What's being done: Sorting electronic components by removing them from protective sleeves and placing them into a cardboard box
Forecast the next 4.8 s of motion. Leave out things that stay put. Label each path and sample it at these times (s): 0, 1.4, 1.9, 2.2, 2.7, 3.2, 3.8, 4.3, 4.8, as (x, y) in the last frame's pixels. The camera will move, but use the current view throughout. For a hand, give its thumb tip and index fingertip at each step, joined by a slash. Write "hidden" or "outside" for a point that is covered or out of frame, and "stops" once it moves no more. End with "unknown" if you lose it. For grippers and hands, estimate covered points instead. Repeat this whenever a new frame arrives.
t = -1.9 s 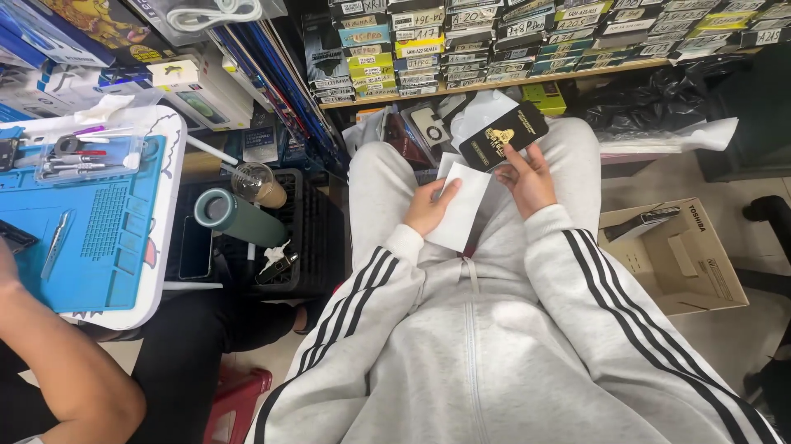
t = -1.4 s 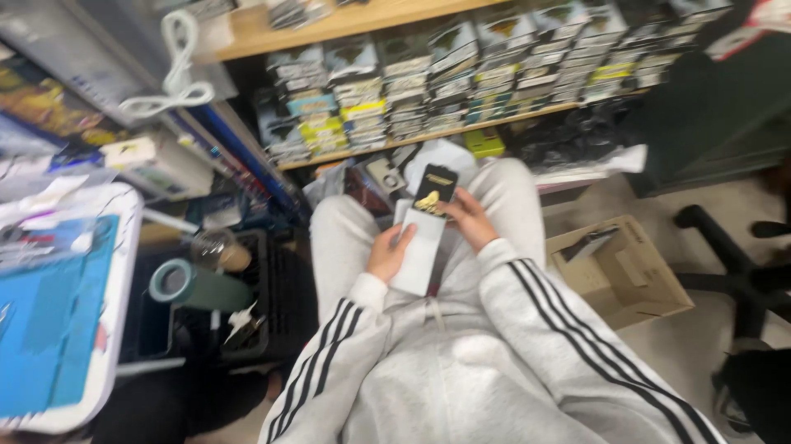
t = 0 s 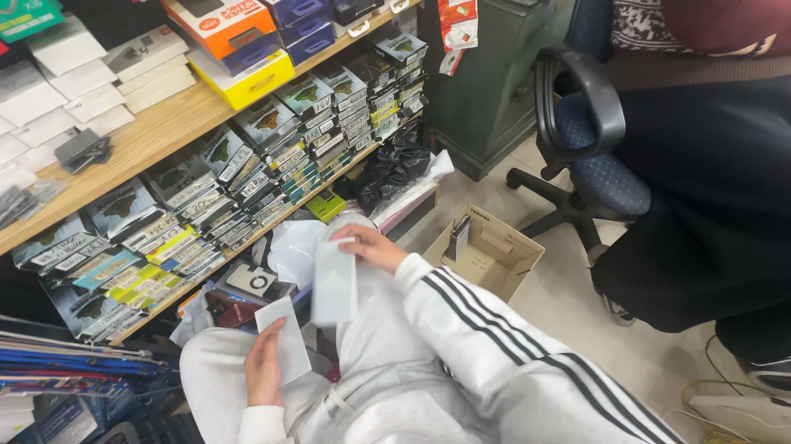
white protective sleeve: (334, 282) (485, 260) (478, 253) (474, 245) (461, 242) stops
left hand: (275, 332)/(283, 320) (283, 323)/(290, 314) (284, 324)/(293, 316) (286, 321)/(295, 314) (286, 323)/(294, 316) (288, 323)/(297, 315) (290, 324)/(296, 313) (284, 331)/(260, 317) (281, 331)/(278, 324)
right hand: (342, 244)/(335, 240) (489, 262)/(499, 260) (475, 257)/(485, 253) (470, 253)/(477, 248) (461, 252)/(468, 249) (451, 257)/(468, 252) (459, 257)/(469, 247) (389, 214)/(384, 210) (292, 285)/(286, 294)

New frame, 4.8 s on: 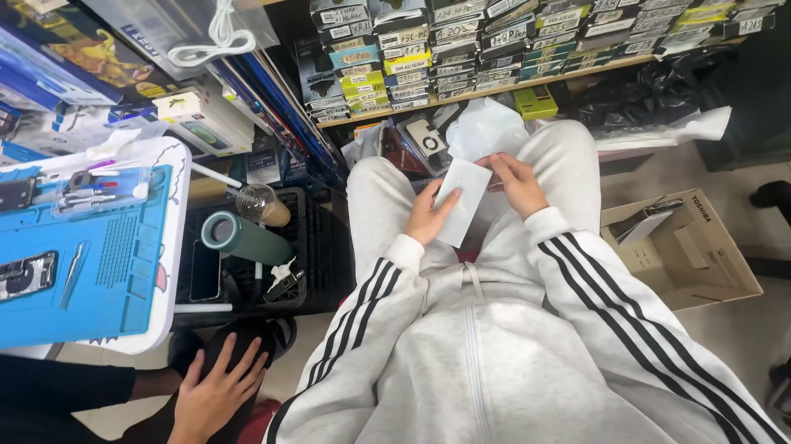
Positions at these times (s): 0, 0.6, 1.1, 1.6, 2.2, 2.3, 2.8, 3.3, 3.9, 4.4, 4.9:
white protective sleeve: (460, 202) (463, 204) (463, 205) (459, 205) (459, 212) (457, 212) (450, 212) (447, 208) (442, 207) (447, 212) (450, 214)
black screen protector with gold print: hidden hidden hidden (490, 154) (487, 166) (484, 167) (477, 164) (470, 160) (459, 155) (472, 165) (476, 167)
left hand: (460, 190)/(457, 183) (462, 191)/(458, 183) (465, 191)/(464, 195) (462, 192)/(461, 192) (462, 188)/(464, 188) (460, 187)/(461, 185) (450, 184)/(453, 181) (443, 181)/(446, 177) (436, 179)/(435, 175) (446, 185)/(448, 182) (450, 186)/(453, 184)
right hand: (494, 155)/(481, 161) (495, 156)/(479, 166) (483, 166)/(481, 167) (500, 148)/(500, 157) (502, 149)/(505, 149) (501, 152)/(518, 129) (465, 178)/(450, 169) (458, 184)/(444, 173) (465, 185)/(452, 185) (458, 186)/(451, 164) (469, 173)/(465, 152)

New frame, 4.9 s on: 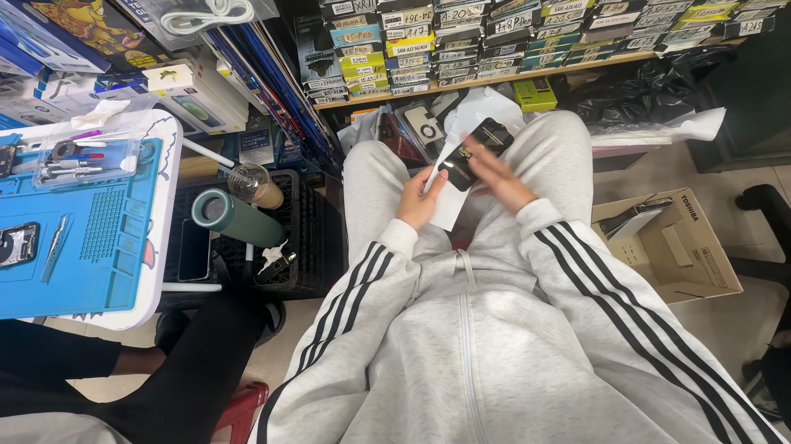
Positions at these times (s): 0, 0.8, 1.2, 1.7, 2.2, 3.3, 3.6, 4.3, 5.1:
black screen protector with gold print: (476, 153) (475, 154) (464, 148) (461, 146) (464, 148) (477, 156) (474, 156) (466, 148) (456, 142)
left hand: (449, 171)/(452, 170) (447, 170)/(450, 171) (436, 168)/(438, 165) (434, 166)/(434, 162) (437, 166)/(435, 162) (447, 171)/(450, 170) (448, 172)/(451, 170) (437, 166)/(440, 164) (428, 167)/(431, 164)
right hand: (470, 158)/(466, 137) (475, 153)/(467, 137) (456, 177)/(442, 163) (465, 162)/(457, 145) (488, 144)/(479, 131) (457, 174)/(444, 158) (488, 146)/(495, 122) (458, 172)/(447, 155) (454, 188)/(438, 179)

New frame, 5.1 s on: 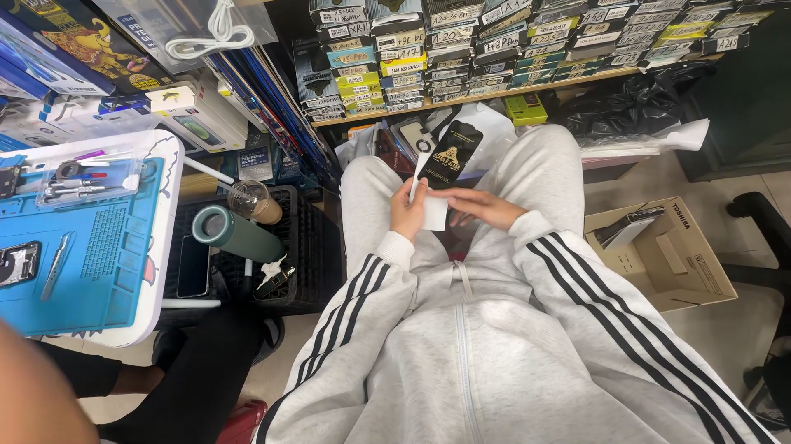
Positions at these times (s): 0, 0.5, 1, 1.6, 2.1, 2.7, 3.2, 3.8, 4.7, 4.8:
black screen protector with gold print: (450, 155) (467, 167) (469, 170) (470, 170) (469, 168) (465, 166) (464, 166) (457, 158) (466, 166) (465, 166)
left hand: (424, 180)/(426, 176) (440, 183)/(439, 179) (443, 184)/(443, 180) (446, 184)/(447, 181) (442, 183)/(444, 181) (438, 185)/(437, 180) (439, 181)/(438, 176) (434, 181)/(433, 176) (441, 185)/(441, 179) (439, 183)/(439, 178)
right hand: (448, 199)/(433, 191) (482, 157)/(491, 133) (476, 159)/(480, 137) (476, 159)/(479, 138) (465, 166)/(460, 150) (474, 160)/(475, 140) (469, 164)/(470, 147) (465, 172)/(452, 166) (466, 169)/(467, 146) (450, 185)/(439, 170)

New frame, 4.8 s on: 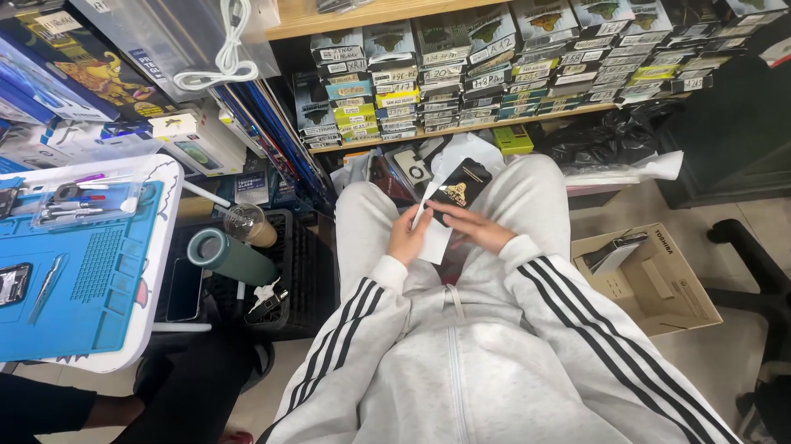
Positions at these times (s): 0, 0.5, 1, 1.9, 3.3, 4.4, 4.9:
white protective sleeve: (433, 237) (442, 236) (442, 234) (444, 239) (444, 231) (646, 260) (634, 264)
black screen protector with gold print: (457, 191) (464, 190) (480, 178) (466, 185) hidden hidden hidden
left hand: (432, 208)/(432, 203) (443, 214)/(443, 209) (437, 210)/(441, 211) (444, 214)/(447, 214) (438, 210)/(441, 209) (444, 222)/(451, 226) (445, 226)/(448, 229)
right hand: (442, 209)/(433, 195) (464, 189)/(464, 185) (480, 180)/(482, 180) (468, 189)/(468, 185) (449, 206)/(447, 193) (671, 264)/(681, 268) (627, 266)/(646, 265)

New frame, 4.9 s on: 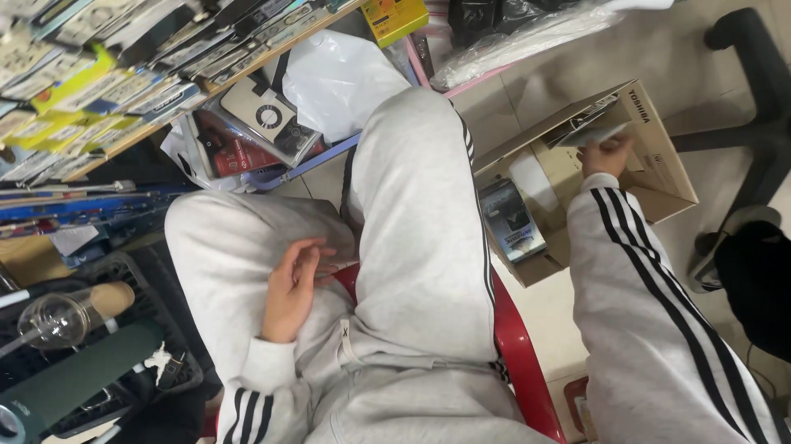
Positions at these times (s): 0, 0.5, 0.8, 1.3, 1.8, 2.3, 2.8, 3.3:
white protective sleeve: (598, 133) (593, 130) (597, 125) (597, 137) (619, 168) (477, 254) (384, 244) (203, 366)
dark screen protector package with handwritten label: (581, 120) (581, 120) (581, 120) (581, 120) (581, 120) (581, 120) (595, 130) (600, 145)
left hand: (313, 249)/(325, 242) (320, 242)/(330, 235) (319, 240)/(330, 234) (319, 240)/(329, 235) (329, 201)/(347, 196) (478, 286)/(487, 300) (398, 252)/(430, 234) (141, 383)/(211, 346)
right hand: (589, 140)/(614, 132) (565, 135)/(622, 112) (569, 141)/(620, 111) (594, 147)/(615, 129) (636, 187)/(652, 152) (494, 253)/(483, 230) (587, 127)/(616, 137) (634, 159)/(654, 140)

